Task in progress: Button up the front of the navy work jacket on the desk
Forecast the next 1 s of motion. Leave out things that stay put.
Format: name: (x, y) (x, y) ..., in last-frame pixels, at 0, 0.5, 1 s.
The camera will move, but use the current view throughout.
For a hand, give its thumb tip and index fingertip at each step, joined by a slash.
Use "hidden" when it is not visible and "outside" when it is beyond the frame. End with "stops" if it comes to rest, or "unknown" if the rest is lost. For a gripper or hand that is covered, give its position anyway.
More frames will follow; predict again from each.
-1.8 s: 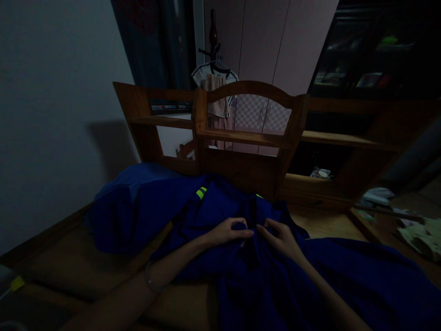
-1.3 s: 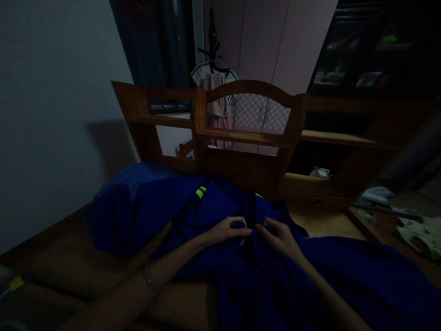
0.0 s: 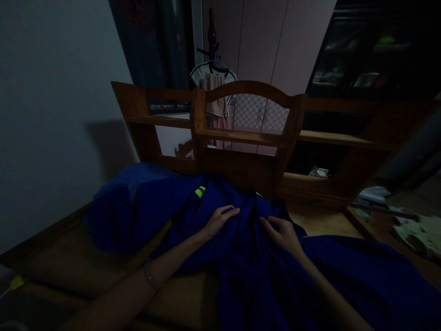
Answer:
navy work jacket with neon stripes: (251, 245) (261, 242) (268, 250)
left hand: (239, 210)/(239, 214) (205, 188)/(204, 184) (247, 243)/(254, 219)

